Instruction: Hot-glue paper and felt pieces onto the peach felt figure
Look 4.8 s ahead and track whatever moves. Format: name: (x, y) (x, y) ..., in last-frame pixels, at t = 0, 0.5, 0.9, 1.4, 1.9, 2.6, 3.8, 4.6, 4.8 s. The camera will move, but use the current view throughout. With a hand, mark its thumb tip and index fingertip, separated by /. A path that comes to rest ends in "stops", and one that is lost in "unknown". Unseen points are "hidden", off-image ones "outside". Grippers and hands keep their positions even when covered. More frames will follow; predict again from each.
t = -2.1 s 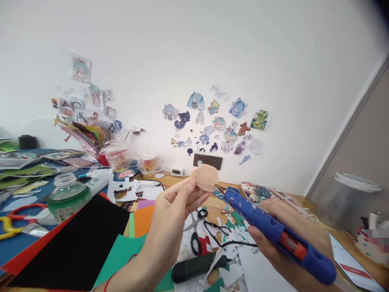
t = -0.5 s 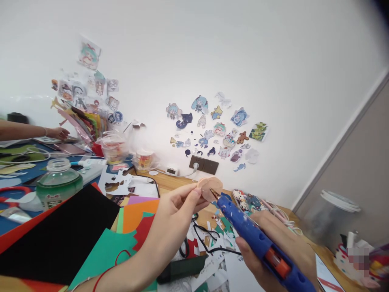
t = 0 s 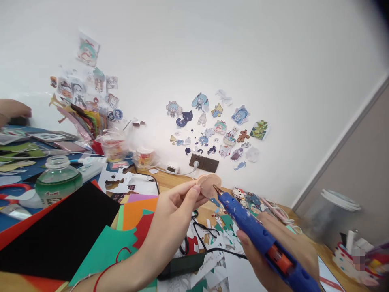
blue hot glue gun: (261, 238) (256, 239) (260, 241) (270, 240) (246, 246) outside stops
round peach felt piece: (210, 185) (208, 185) (206, 182) (208, 183) (202, 188) (219, 285) outside outside outside
left hand: (206, 183)/(213, 179) (205, 183)/(210, 180) (203, 180)/(207, 177) (203, 181)/(206, 175) (196, 186)/(203, 182) (214, 270)/(226, 287) outside (157, 219)/(165, 196) (168, 265)/(178, 251)
right hand: (239, 230)/(252, 243) (235, 231)/(245, 239) (240, 229)/(253, 236) (254, 239)/(261, 234) (257, 241)/(246, 232) (239, 289)/(231, 243) outside outside outside

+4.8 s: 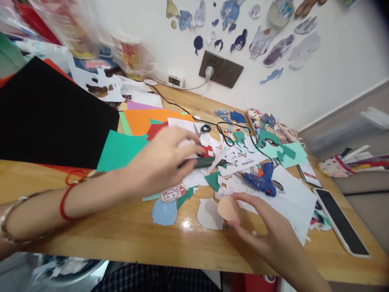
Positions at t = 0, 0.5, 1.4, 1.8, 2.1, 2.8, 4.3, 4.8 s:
round peach felt piece: (229, 209) (213, 216) (209, 215) (207, 214) (210, 215) (210, 216) (212, 215) (218, 218)
left hand: (194, 160)/(203, 151) (200, 214)/(209, 201) (203, 216)/(205, 203) (207, 221)/(214, 212) (206, 221)/(213, 210) (197, 217)/(208, 213) (195, 227)/(206, 226) (214, 187)/(234, 178)
right hand: (234, 219)/(235, 197) (215, 226)/(213, 214) (218, 229)/(213, 215) (217, 233)/(211, 228) (227, 223)/(216, 216) (224, 231)/(211, 218) (226, 243)/(216, 226) (236, 204)/(236, 184)

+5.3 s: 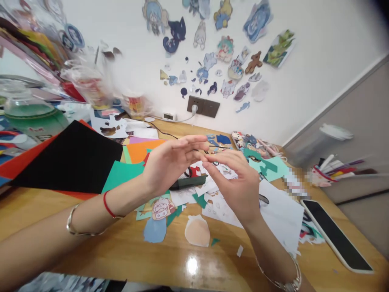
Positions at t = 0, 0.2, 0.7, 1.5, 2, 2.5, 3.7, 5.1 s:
left hand: (186, 141)/(207, 139) (186, 125)/(202, 123) (187, 119)/(188, 124) (220, 164)/(229, 168) (204, 155)/(205, 158) (207, 166)/(203, 168) (204, 156)/(201, 158) (203, 147)/(201, 147)
right hand: (207, 163)/(205, 159) (207, 144)/(206, 145) (221, 129)/(218, 133) (226, 136)/(227, 142) (217, 159)/(209, 159) (206, 190)/(194, 189) (200, 184)/(202, 180) (220, 129)/(221, 135)

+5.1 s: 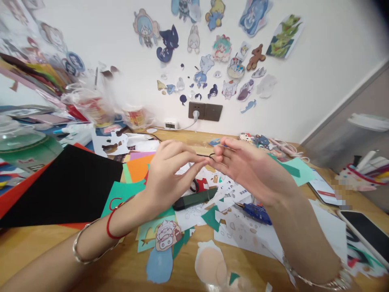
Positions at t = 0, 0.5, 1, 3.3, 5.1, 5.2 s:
blue hot glue gun: (257, 213) (257, 213) (257, 213) (269, 186) (275, 187) (273, 189)
white paper scrap printed with small colored eyes: (230, 191) (230, 191) (230, 191) (224, 181) (230, 181) (230, 183)
left hand: (206, 163)/(203, 164) (199, 154)/(190, 165) (189, 158)/(186, 162) (217, 180)/(221, 182) (223, 177)/(223, 173) (222, 180)/(220, 178)
right hand: (225, 140)/(226, 148) (240, 144)/(236, 150) (255, 168)/(249, 170) (271, 200)/(267, 198) (271, 191)/(265, 194) (266, 191)/(264, 195)

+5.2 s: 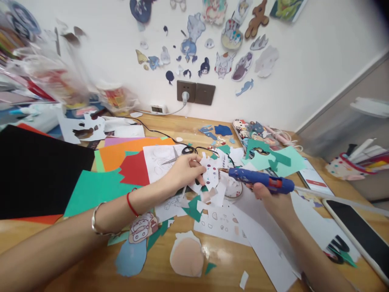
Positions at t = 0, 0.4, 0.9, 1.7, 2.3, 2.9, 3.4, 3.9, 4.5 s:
blue hot glue gun: (258, 179) (245, 184) (242, 186) (242, 186) (242, 188) stops
white paper scrap printed with small colored eyes: (211, 173) (211, 180) stops
left hand: (207, 169)/(205, 167) (207, 172)/(204, 178) stops
right hand: (252, 181)/(251, 184) (238, 187)/(247, 192) (234, 187)/(244, 192) (232, 189)/(246, 196) (231, 190)/(246, 198) (232, 190)/(247, 197) (232, 192)/(249, 199) (229, 195)/(245, 200) (231, 192)/(249, 200)

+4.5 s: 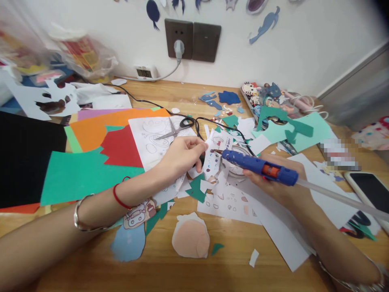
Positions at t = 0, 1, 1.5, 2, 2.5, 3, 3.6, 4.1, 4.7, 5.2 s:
blue hot glue gun: (258, 166) (260, 162) (285, 166) (320, 172) (261, 176) (256, 180) (256, 180) (263, 181) (257, 181) (258, 181)
white paper scrap printed with small colored eyes: (213, 158) (215, 160) (215, 154) (212, 148) stops
left hand: (206, 147)/(206, 154) (209, 149)/(210, 157) (204, 145)/(206, 152) (198, 140)/(200, 142) stops
right hand: (242, 170)/(266, 178) (244, 165)/(261, 171) unknown

